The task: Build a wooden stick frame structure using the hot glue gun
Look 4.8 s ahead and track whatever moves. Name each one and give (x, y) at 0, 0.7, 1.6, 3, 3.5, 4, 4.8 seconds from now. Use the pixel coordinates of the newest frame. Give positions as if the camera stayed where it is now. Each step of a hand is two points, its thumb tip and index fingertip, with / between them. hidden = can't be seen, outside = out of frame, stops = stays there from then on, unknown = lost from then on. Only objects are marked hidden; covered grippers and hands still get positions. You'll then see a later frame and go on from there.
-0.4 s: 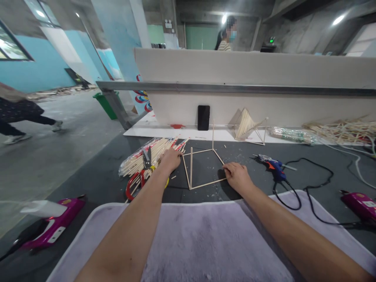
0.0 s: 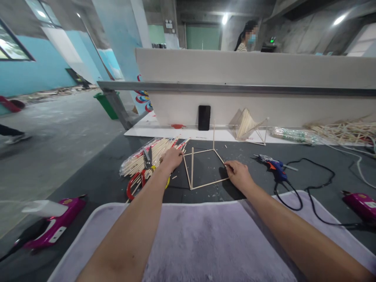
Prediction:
square wooden stick frame with uprights: (206, 168) (207, 167) (207, 169) (214, 175) stops
left hand: (181, 156)/(183, 156) (183, 155)/(183, 156) (184, 155)/(183, 156) (189, 157)/(189, 158) (191, 159)/(190, 159) (185, 159)/(186, 159) (184, 157)/(185, 156)
right hand: (229, 169)/(224, 166) (227, 157)/(223, 156) (214, 150)/(214, 151) (224, 157)/(223, 157) (224, 157)/(222, 156) (226, 157)/(224, 157) (231, 150)/(225, 146)

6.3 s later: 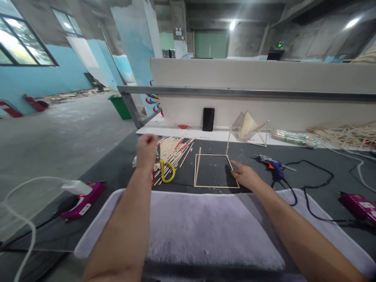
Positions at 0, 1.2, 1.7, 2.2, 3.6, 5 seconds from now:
left hand: (165, 142)/(167, 144) (132, 154)/(119, 144) (146, 147)/(144, 139) (188, 171)/(189, 170) (127, 149)/(133, 149) (132, 150)/(133, 150)
right hand: (233, 172)/(231, 162) (239, 191)/(227, 170) (236, 190)/(226, 170) (235, 187)/(226, 170) (233, 186)/(227, 175) (228, 156)/(228, 152)

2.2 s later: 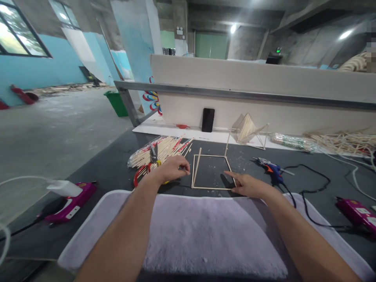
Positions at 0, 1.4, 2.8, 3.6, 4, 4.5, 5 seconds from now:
left hand: (187, 173)/(188, 172) (123, 148)/(130, 148) (128, 149)/(129, 149) (126, 144)/(127, 145) (192, 182)/(194, 177) (194, 183)/(194, 185) (194, 182)/(193, 183)
right hand: (235, 191)/(225, 173) (233, 190)/(226, 177) (228, 158)/(228, 154) (226, 157)/(225, 157) (224, 156)/(225, 156) (226, 155)/(226, 156) (230, 154)/(229, 150)

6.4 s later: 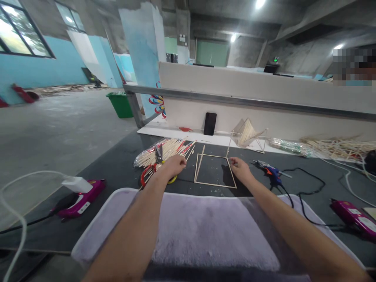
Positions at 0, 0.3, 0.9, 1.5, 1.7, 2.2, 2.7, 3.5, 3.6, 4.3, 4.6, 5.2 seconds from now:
single wooden stick: (189, 154) (188, 156) (172, 146) (173, 136) (169, 136) (169, 133) (168, 133) (162, 135) (162, 134) (181, 134) (194, 142) (193, 153)
left hand: (183, 166)/(185, 167) (186, 165)/(183, 165) (174, 155)/(173, 155) (174, 149)/(173, 146) (172, 148)/(172, 145) (172, 148)/(171, 146) (173, 149)/(172, 147) (167, 149)/(167, 147) (167, 149)/(166, 147) (181, 153)/(181, 154) (189, 158)/(187, 160) (192, 160)/(190, 160)
right hand: (233, 165)/(229, 160) (233, 172)/(229, 166) (234, 170)/(230, 166) (208, 161)/(207, 161) (218, 165)/(217, 165) (224, 152)/(227, 151) (248, 147)/(245, 148) (197, 150)/(198, 150) (192, 148)/(192, 149) (236, 159)/(232, 156) (252, 173)/(247, 171) (238, 190)/(233, 183)

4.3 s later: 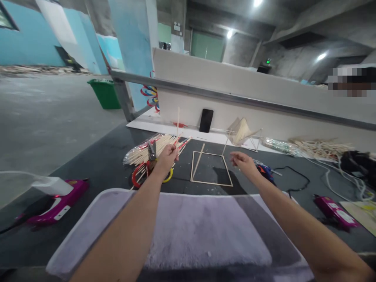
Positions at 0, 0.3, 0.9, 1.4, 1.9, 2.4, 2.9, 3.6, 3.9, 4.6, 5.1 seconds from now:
single wooden stick: (178, 130) (192, 139) (190, 151) (186, 149) (191, 159) stops
left hand: (178, 151)/(178, 151) (186, 157)/(184, 158) (189, 158)/(187, 158) (187, 162)/(188, 162) (193, 155)/(195, 154) unknown
right hand: (234, 158)/(230, 155) (249, 172)/(244, 169) (236, 189)/(231, 182) (236, 186)/(231, 185) (236, 184)/(233, 186) stops

